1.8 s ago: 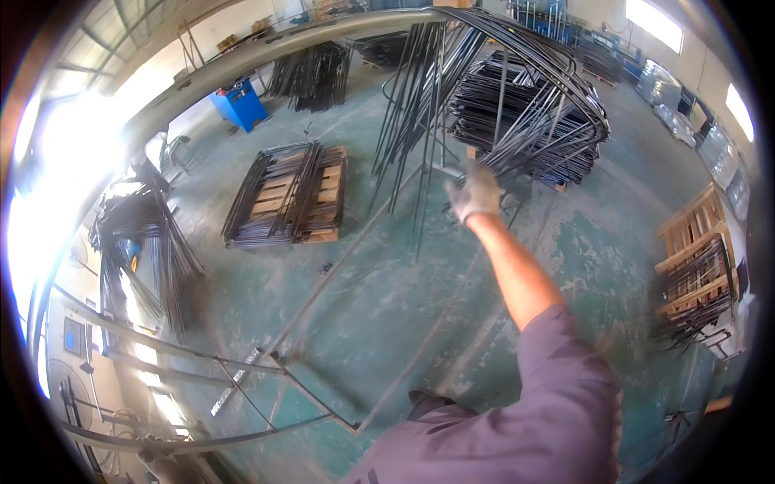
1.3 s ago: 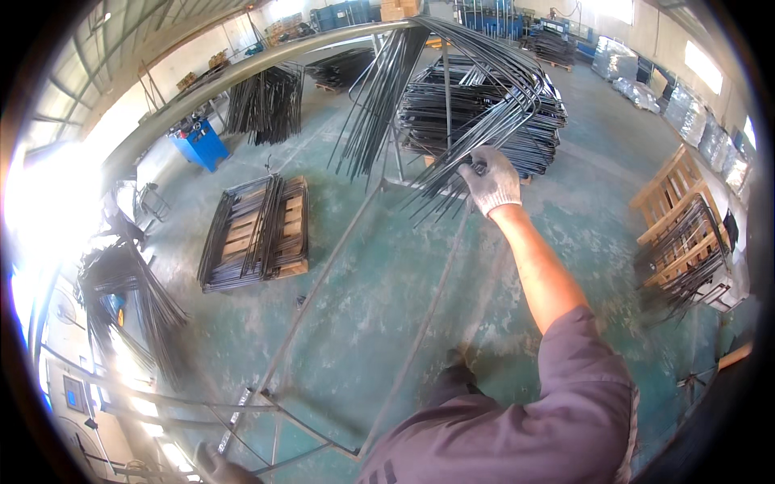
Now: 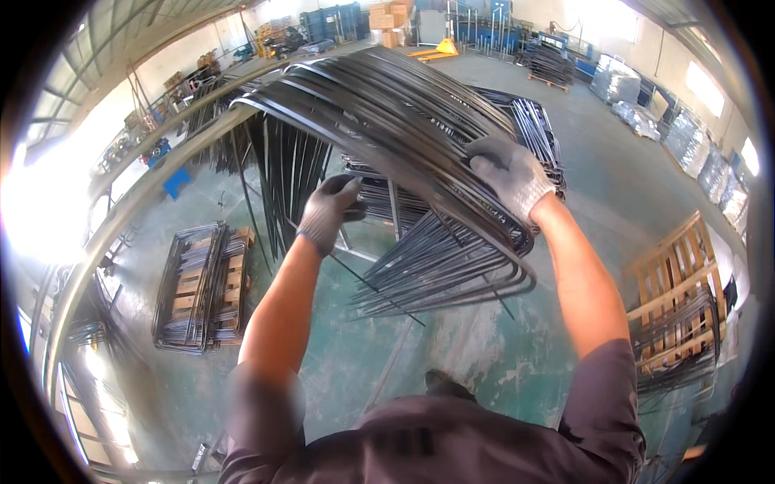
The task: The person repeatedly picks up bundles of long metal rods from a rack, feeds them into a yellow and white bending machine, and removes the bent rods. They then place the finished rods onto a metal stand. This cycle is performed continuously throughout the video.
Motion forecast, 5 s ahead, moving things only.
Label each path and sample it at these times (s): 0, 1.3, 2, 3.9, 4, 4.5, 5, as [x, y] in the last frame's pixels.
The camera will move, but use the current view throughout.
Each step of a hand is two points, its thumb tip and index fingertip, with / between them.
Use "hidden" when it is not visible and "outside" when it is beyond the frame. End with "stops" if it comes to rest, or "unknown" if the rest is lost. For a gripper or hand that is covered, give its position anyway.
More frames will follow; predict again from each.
bundle of bent metal rods: [394, 163] [372, 178] [389, 144] [379, 162] [381, 166] [435, 139] hidden
left hand: [357, 184]/[356, 179] [455, 208]/[455, 201] [485, 208]/[485, 198] [353, 313]/[350, 311] [352, 322]/[349, 320] [362, 398]/[360, 395] outside
right hand: [477, 163]/[474, 151] [343, 91]/[350, 91] [333, 71]/[337, 81] [529, 205]/[530, 214] [529, 207]/[530, 216] [538, 208]/[522, 207] [434, 350]/[436, 349]

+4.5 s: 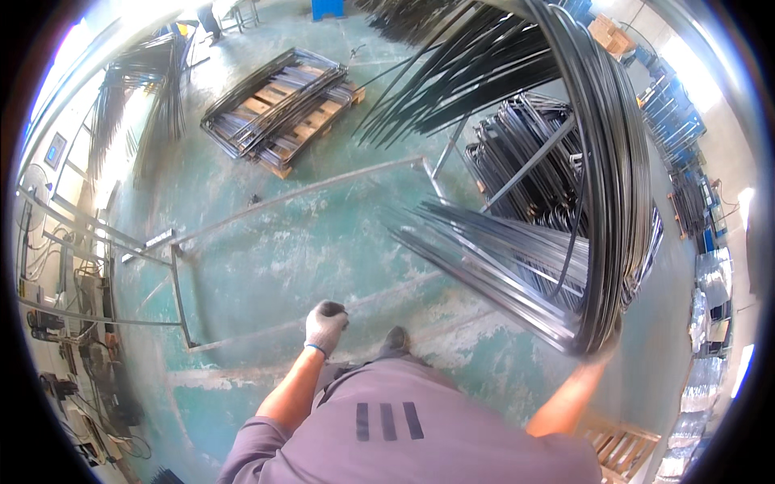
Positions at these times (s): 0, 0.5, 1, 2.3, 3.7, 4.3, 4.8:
left hand: [343, 315]/[343, 311] [224, 375]/[225, 371] [178, 397]/[180, 396] outside outside outside outside
right hand: [612, 315]/[602, 300] [427, 322]/[428, 322] [255, 266]/[259, 262] outside outside outside [101, 445]/[99, 440]

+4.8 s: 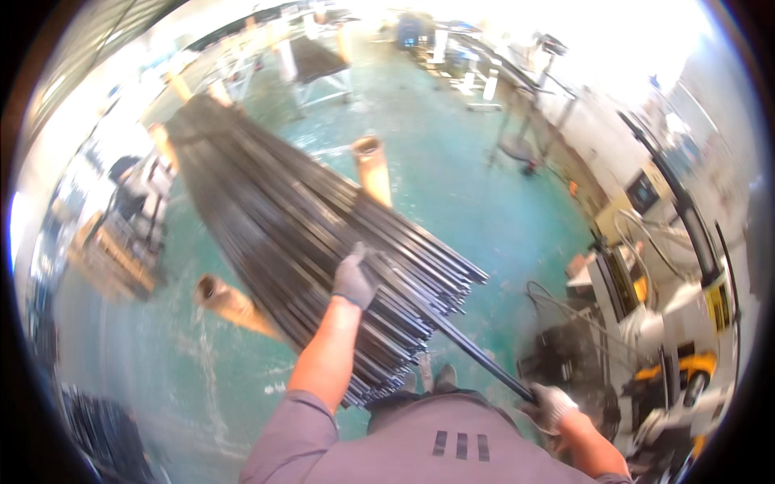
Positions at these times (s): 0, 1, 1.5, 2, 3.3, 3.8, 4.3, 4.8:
bundle of long dark metal rods: [345, 240] [564, 405] [649, 420] [671, 395] [659, 395] [660, 387] [659, 382] [655, 367]
left hand: [360, 243]/[375, 248] [613, 307]/[611, 313] [678, 296]/[676, 292] [670, 306]/[669, 313] [653, 302]/[654, 307] [653, 296]/[653, 300] [647, 275]/[648, 283] [562, 149]/[569, 157]
right hand: [514, 407]/[529, 402] [573, 483]/[573, 480] [628, 481]/[627, 477] [669, 444]/[668, 440] [665, 421]/[663, 421] [668, 427]/[661, 430] [664, 454]/[657, 450] [573, 473]/[563, 468]

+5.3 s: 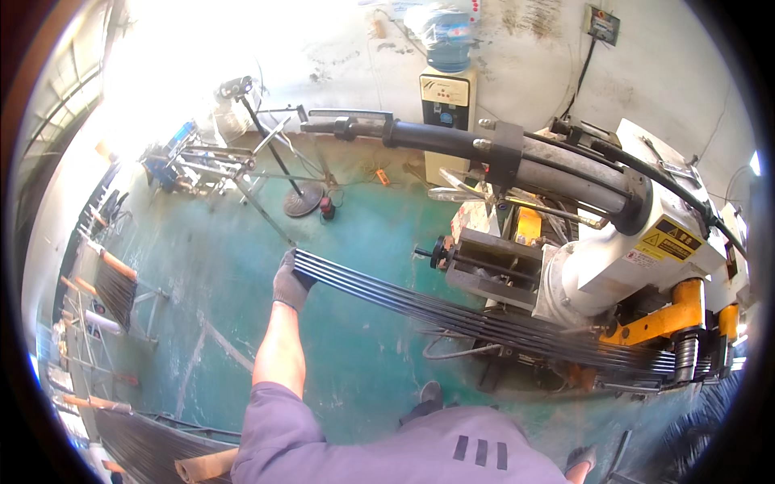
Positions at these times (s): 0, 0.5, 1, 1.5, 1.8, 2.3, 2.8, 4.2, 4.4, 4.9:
bundle of long dark metal rods: [618, 358] [692, 362] [692, 362] [692, 362] [692, 362] [692, 362] [689, 357] [711, 375] [708, 375] [704, 375]
left hand: [287, 253]/[301, 248] [333, 309]/[347, 311] [493, 399]/[494, 393] [536, 390]/[531, 386] [578, 402]/[573, 401] [545, 382]/[544, 381] [515, 345]/[520, 337] unknown
right hand: [594, 446]/[584, 445] [588, 430]/[579, 436] [604, 438]/[598, 444] [610, 429]/[606, 434] [632, 404]/[627, 410] [627, 421]/[622, 425] [701, 355]/[697, 348] [699, 344]/[694, 348] [701, 342]/[697, 344] [700, 341]/[696, 334]

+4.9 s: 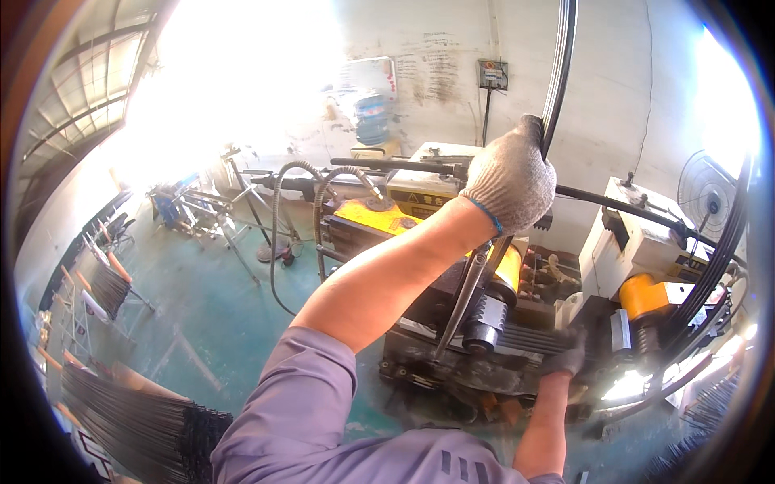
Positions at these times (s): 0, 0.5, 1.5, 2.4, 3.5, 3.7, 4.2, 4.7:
left hand: [541, 161]/[532, 145] [540, 162]/[530, 148] [503, 183]/[503, 162] [483, 161]/[471, 147] [523, 298]/[528, 310] [616, 473]/[630, 459] unknown
right hand: [585, 329]/[576, 322] [583, 329]/[578, 327] [570, 335]/[563, 331] [567, 336]/[563, 336] unknown

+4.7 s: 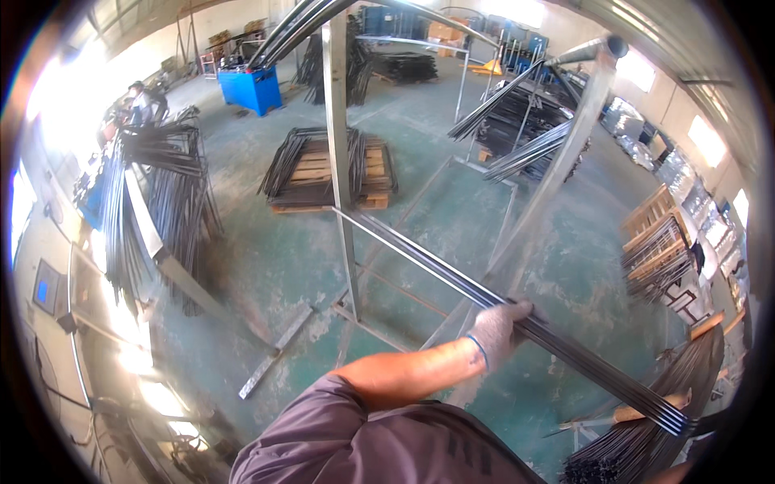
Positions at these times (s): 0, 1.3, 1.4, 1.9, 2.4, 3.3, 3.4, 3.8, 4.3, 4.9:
bundle of long dark metal rods: [678, 423] [703, 333] [680, 196] [498, 119] hidden hidden hidden hidden hidden hidden
left hand: [529, 304]/[534, 306] [419, 187]/[422, 186] [423, 195]/[428, 193] [405, 230]/[412, 229] [397, 349]/[399, 350] [570, 417]/[566, 416] [581, 416]/[577, 415] [628, 414]/[626, 414] [633, 429]/[630, 430] [629, 440]/[627, 442]

